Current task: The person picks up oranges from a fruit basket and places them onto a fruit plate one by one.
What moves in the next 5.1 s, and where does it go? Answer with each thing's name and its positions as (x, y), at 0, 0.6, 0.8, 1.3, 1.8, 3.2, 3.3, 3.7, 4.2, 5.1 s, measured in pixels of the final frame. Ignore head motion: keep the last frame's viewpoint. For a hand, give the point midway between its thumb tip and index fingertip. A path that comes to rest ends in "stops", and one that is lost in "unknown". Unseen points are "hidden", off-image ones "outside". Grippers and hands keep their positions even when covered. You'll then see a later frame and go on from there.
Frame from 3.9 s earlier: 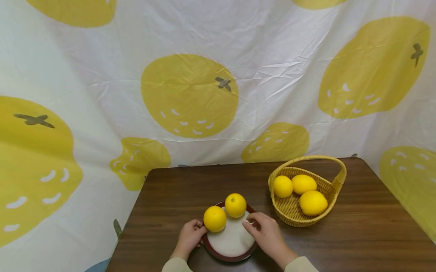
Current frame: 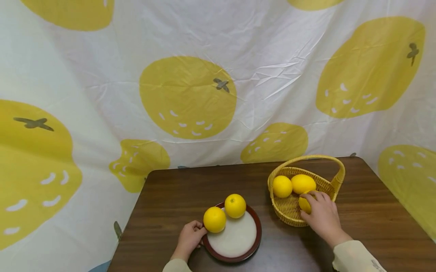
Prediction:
right hand: (293, 199) (292, 198) (293, 197) (292, 194) (293, 194) (293, 195) (293, 195) (294, 193) stops

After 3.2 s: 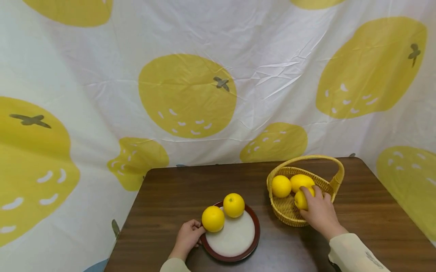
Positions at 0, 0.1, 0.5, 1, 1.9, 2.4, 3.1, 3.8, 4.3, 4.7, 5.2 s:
yellow orange: (305, 199) (304, 198) (305, 198) (307, 198) (304, 199) (296, 203) (283, 209) (277, 212) (270, 217) (262, 220) (259, 222)
right hand: (292, 195) (291, 194) (293, 193) (295, 191) (293, 191) (285, 193) (273, 199) (267, 202) (260, 207) (253, 210) (249, 212)

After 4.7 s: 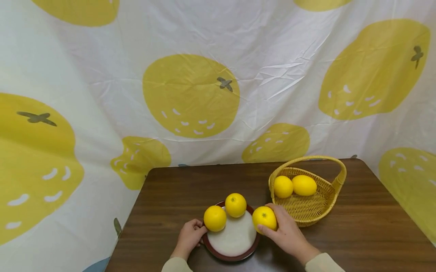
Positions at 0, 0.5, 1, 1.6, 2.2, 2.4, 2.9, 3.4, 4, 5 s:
yellow orange: (264, 220) (261, 222) (258, 225) (255, 228) (250, 230) (249, 232) (246, 234) (243, 235) (238, 237) (232, 239)
right hand: (255, 209) (251, 212) (248, 214) (246, 217) (241, 220) (240, 221) (237, 223) (235, 224) (231, 226) (225, 229)

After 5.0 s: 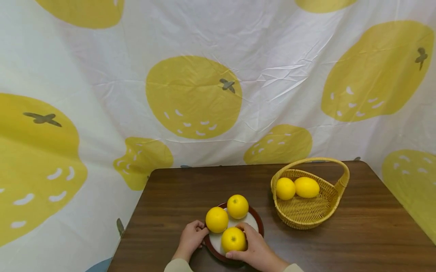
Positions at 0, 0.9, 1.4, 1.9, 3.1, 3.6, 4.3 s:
right hand: (226, 230) (224, 232) (224, 232) (231, 228) (242, 223) (245, 218) (257, 212)

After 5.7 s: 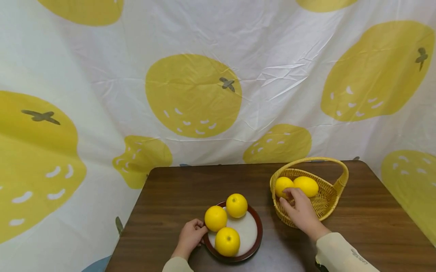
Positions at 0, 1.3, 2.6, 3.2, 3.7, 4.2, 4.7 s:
right hand: (273, 191) (275, 181) (274, 182) (274, 183) (274, 182) (276, 183) (279, 186)

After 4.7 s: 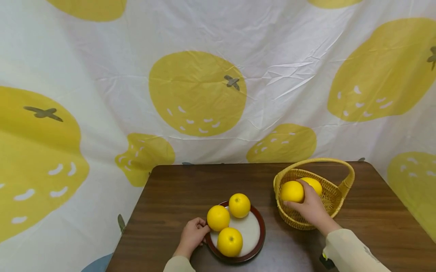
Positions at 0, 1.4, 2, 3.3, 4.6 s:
yellow orange: (292, 193) (289, 199) (282, 203) (272, 207) (261, 216)
right hand: (283, 186) (279, 192) (272, 195) (263, 199) (252, 208)

